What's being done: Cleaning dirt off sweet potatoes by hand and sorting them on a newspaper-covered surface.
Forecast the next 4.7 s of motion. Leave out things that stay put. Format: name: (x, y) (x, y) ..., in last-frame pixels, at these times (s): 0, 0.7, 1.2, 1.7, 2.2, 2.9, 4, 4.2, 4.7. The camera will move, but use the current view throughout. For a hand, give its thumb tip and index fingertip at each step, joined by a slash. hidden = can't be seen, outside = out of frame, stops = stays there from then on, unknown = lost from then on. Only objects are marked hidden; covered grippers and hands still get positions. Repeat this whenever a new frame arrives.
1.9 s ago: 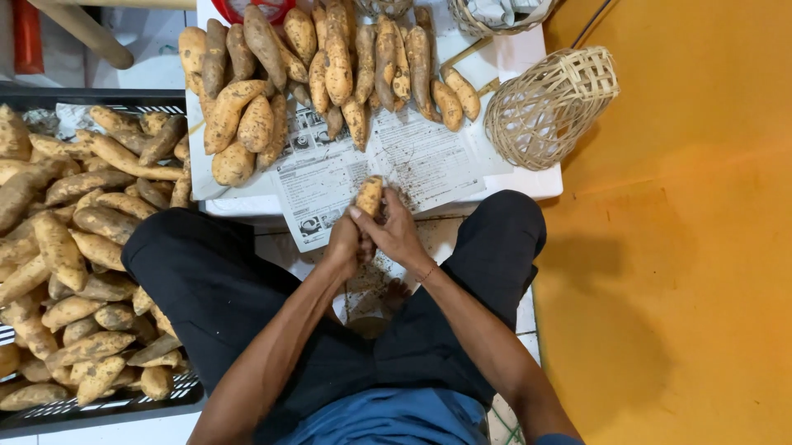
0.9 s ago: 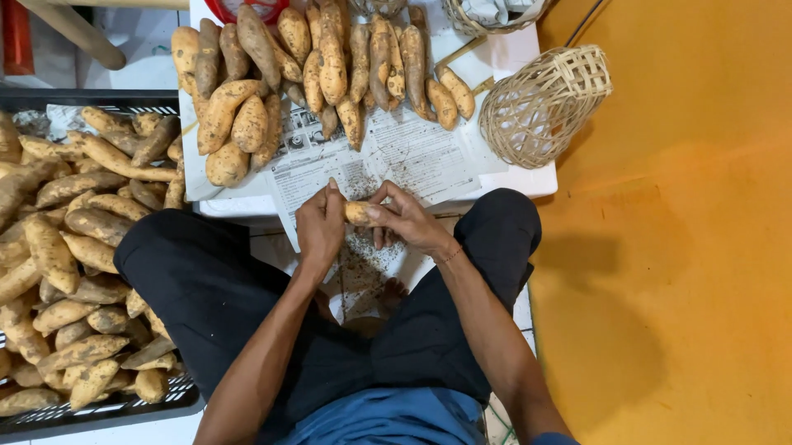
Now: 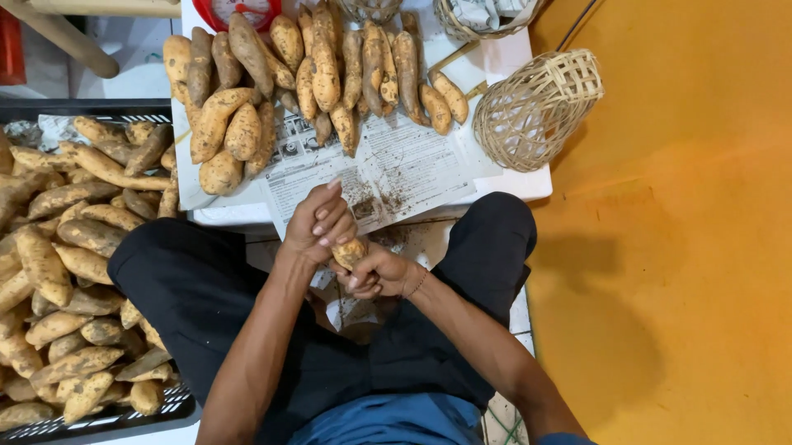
small stubby sweet potato: (349, 253) (433, 113) (471, 50) (459, 59) (464, 54) (475, 56) stops
left hand: (330, 177)/(314, 219) (340, 177)/(337, 173) (349, 162)/(334, 169) (345, 164)/(334, 169) stops
right hand: (355, 287)/(351, 269) (446, 99)/(466, 96) (467, 63)/(480, 61) (461, 89)/(467, 81) (457, 85)/(468, 73) (379, 162)/(378, 161) outside outside unknown

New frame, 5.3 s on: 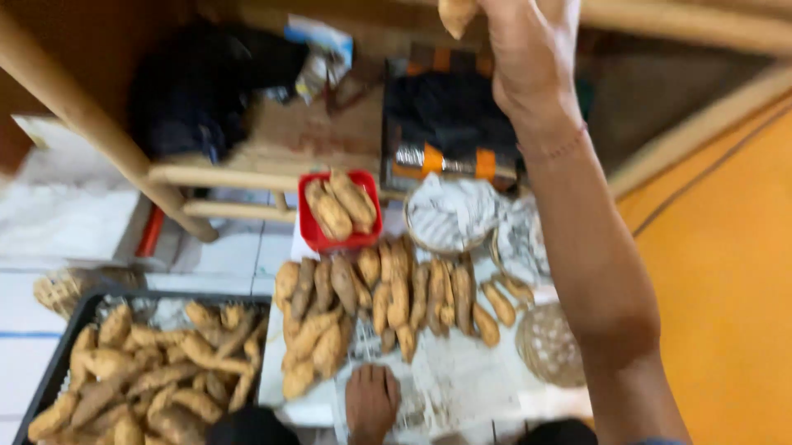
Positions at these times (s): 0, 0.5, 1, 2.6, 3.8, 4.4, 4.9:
long curved sweet potato: (458, 15) (420, 230) (405, 242) hidden (400, 300) stops
short tapered sweet potato: hidden hidden hidden outside (423, 284) hidden hidden
left hand: (391, 376)/(386, 374) (353, 231)/(345, 236) (351, 246)/(343, 252) (374, 362)/(369, 360) (340, 304)/(335, 301) unknown
right hand: outside (428, 257)/(435, 230) (421, 264)/(422, 238) outside (418, 269)/(420, 256) outside (318, 10)/(340, 9)

